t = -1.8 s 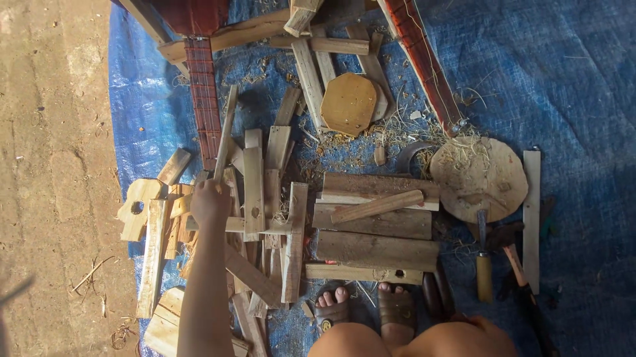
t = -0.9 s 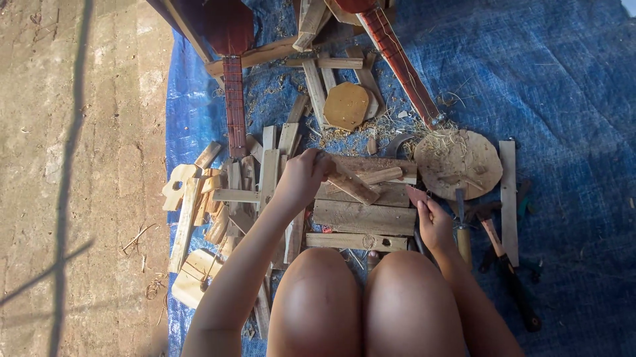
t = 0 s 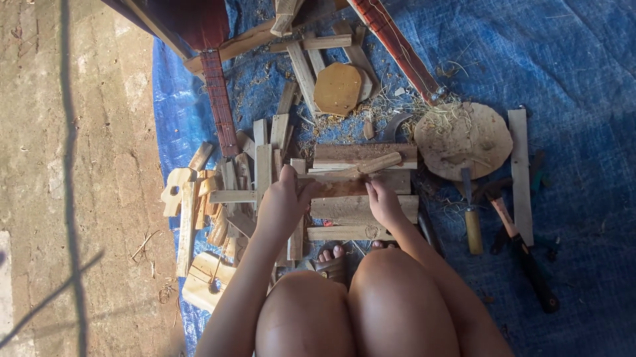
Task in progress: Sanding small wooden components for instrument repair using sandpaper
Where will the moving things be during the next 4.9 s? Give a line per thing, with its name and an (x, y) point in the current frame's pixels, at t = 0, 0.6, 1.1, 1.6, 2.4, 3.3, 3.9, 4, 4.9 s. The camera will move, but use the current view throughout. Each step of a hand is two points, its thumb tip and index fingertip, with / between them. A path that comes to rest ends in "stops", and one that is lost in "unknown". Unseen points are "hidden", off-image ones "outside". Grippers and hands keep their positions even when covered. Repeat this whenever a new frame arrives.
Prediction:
flat wooden slat: (331, 187) (328, 198) (336, 203) (340, 207) (335, 199) (330, 195) (353, 190) (354, 189) (338, 191)
small reddish-brown sandpaper piece: (366, 178) (357, 189) (378, 198) (383, 192) (364, 186) (353, 180) (442, 191) (467, 194) (420, 172)
left hand: (319, 186)/(295, 185) (320, 212)/(300, 204) (316, 218)/(298, 210) (323, 224)/(303, 217) (330, 211)/(313, 203) (331, 209)/(313, 203) (338, 223)/(322, 220) (340, 225)/(324, 218) (322, 218)/(316, 208)
right hand: (369, 184)/(368, 188) (361, 196)/(360, 200) (380, 202)/(380, 202) (388, 196)/(389, 196) (367, 190)/(362, 187) (353, 183)/(347, 176) (447, 174)/(445, 167) (471, 181)/(476, 166) (426, 172)/(422, 157)

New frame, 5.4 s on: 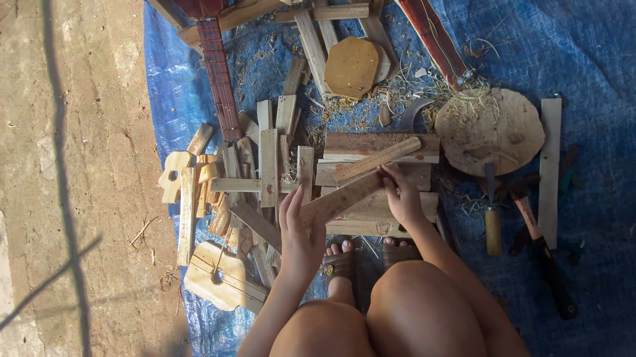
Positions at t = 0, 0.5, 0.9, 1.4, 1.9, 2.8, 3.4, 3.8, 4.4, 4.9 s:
flat wooden slat: (341, 199) (351, 198) (358, 202) (360, 202) stops
small reddish-brown sandpaper piece: (386, 176) (360, 176) (383, 178) (389, 181) (384, 176) (359, 191) (363, 189) (400, 172) (381, 184) (387, 183)
left hand: (317, 217)/(299, 189) (328, 218)/(318, 201) (331, 224)/(324, 216) (333, 224)/(324, 218) (332, 218)/(321, 215) (336, 223)/(322, 225) (335, 224)/(323, 222) (334, 224)/(322, 222) (332, 227)/(321, 220) (332, 229)/(322, 221)
right hand: (386, 179)/(382, 164) (368, 184)/(361, 161) (389, 184)/(382, 167) (396, 191)/(388, 173) (389, 185)/(380, 167) (370, 203)/(357, 190) (375, 199)/(363, 183) (403, 180)/(397, 166) (390, 197)/(382, 179) (395, 194)/(386, 178)

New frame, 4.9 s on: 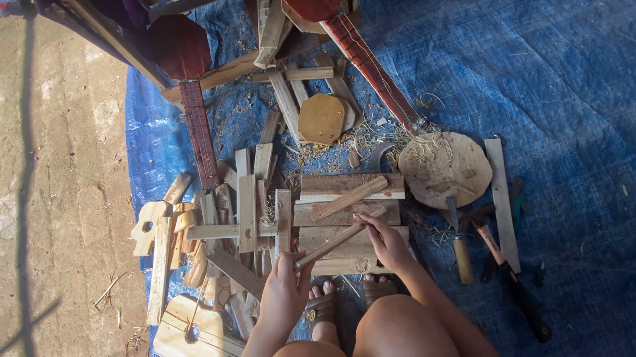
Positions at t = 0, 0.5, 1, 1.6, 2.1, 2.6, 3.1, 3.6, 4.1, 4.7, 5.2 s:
flat wooden slat: (339, 239) (338, 239) (337, 241) (335, 240) (335, 242) (326, 246) (330, 245) (334, 243) (326, 248) stops
small reddish-brown sandpaper piece: (360, 219) (359, 220) (359, 217) (346, 227) (349, 224) (361, 216) (365, 211) (371, 212) (366, 209) (357, 209) (355, 212)
left hand: (311, 267)/(300, 259) (310, 268)/(300, 258) (307, 269)/(298, 261) (304, 271)/(296, 262) (302, 271)/(296, 261) (298, 269)/(290, 262) (298, 269)/(290, 263) (301, 271)/(293, 263) (299, 274)/(291, 263) (295, 270)/(285, 261) (299, 269)/(291, 264)
right hand: (368, 229)/(359, 215) (365, 229)/(356, 215) (365, 225)/(357, 213) (355, 236)/(346, 221) (356, 234)/(347, 218) (362, 225)/(353, 213) (371, 214)/(365, 209) (375, 214)/(371, 208) (371, 214)/(367, 207) (363, 211)/(356, 205) (361, 218)/(357, 207)

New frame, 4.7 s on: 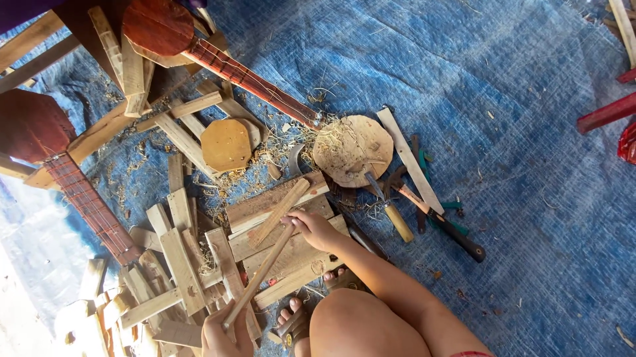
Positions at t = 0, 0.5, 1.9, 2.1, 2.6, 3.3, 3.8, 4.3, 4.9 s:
flat wooden slat: (262, 271) (266, 268) (265, 266) (265, 268) (265, 268) (277, 263) (279, 267) (286, 264) (281, 263)
small reddish-brown sandpaper piece: (288, 220) (286, 224) (270, 244) (290, 217) (292, 215) (295, 237) (316, 216) (287, 248) (286, 252)
left hand: (244, 311)/(231, 306) (248, 307)/(238, 306) (245, 309)/(232, 308) (245, 309)/(231, 307) (250, 312)/(237, 305) (252, 326)/(250, 309) (296, 325)/(259, 290) (291, 311)/(269, 305) (287, 309)/(260, 304)
right hand: (293, 220)/(287, 216) (294, 227)/(287, 218) (280, 250)/(268, 242) (296, 220)/(289, 214) (296, 217)/(288, 210) (304, 239)/(292, 230) (320, 216)/(315, 208) (299, 253)/(284, 245) (298, 255)/(282, 249)

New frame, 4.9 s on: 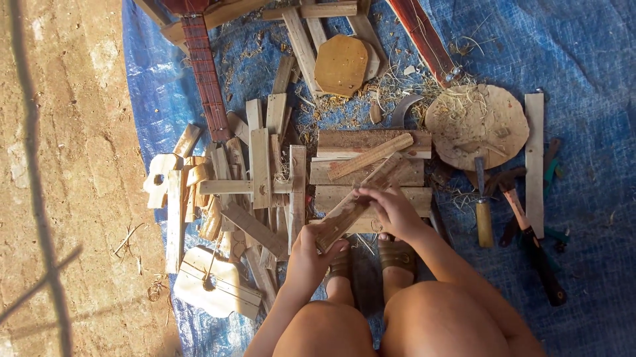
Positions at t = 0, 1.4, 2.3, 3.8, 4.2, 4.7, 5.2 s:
flat wooden slat: (356, 203) (361, 195) (359, 195) (361, 195) (360, 195) (360, 195) (347, 188)
small reddish-brown sandpaper piece: (362, 195) (353, 198) (367, 179) (366, 182) (366, 182) (367, 179) (380, 171)
left hand: (344, 246)/(322, 229) (348, 239)/(328, 226) (347, 240)/(332, 228) (349, 240)/(333, 227) (348, 241)/(333, 227) (346, 240)/(332, 227) (313, 239)/(323, 222)
right hand: (372, 204)/(361, 191) (364, 201)/(354, 188) (360, 195)/(356, 190) (362, 197)/(359, 191) (358, 197)/(358, 193) (368, 191)/(365, 187) (382, 181)/(387, 154)

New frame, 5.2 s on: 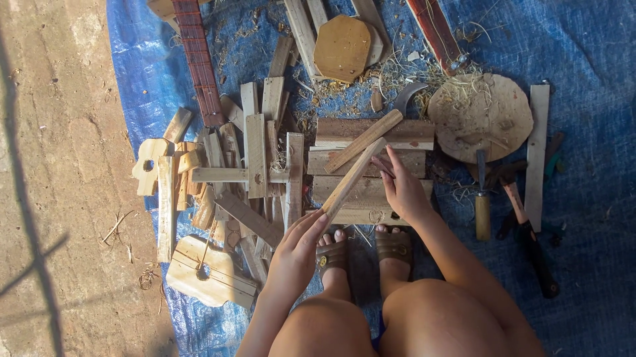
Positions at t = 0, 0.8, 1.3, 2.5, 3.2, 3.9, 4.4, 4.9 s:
flat wooden slat: (350, 181) (354, 180) (343, 183) (347, 187) (339, 186) (335, 185) (340, 182) (341, 181)
small reddish-brown sandpaper piece: (382, 164) (336, 190) (375, 155) (372, 158) (369, 157) (366, 159) (358, 166) (370, 159)
left hand: (312, 235)/(324, 218) (336, 215)/(329, 200) (324, 200)/(305, 192) (329, 205)/(310, 202) (323, 202)/(302, 198) stops
right hand: (383, 174)/(389, 146) (347, 204)/(338, 183) (380, 159)/(372, 149) (376, 162)/(369, 160) (373, 163)/(363, 158) (372, 168)/(360, 158) (363, 178)/(354, 158) (372, 167)/(363, 155)

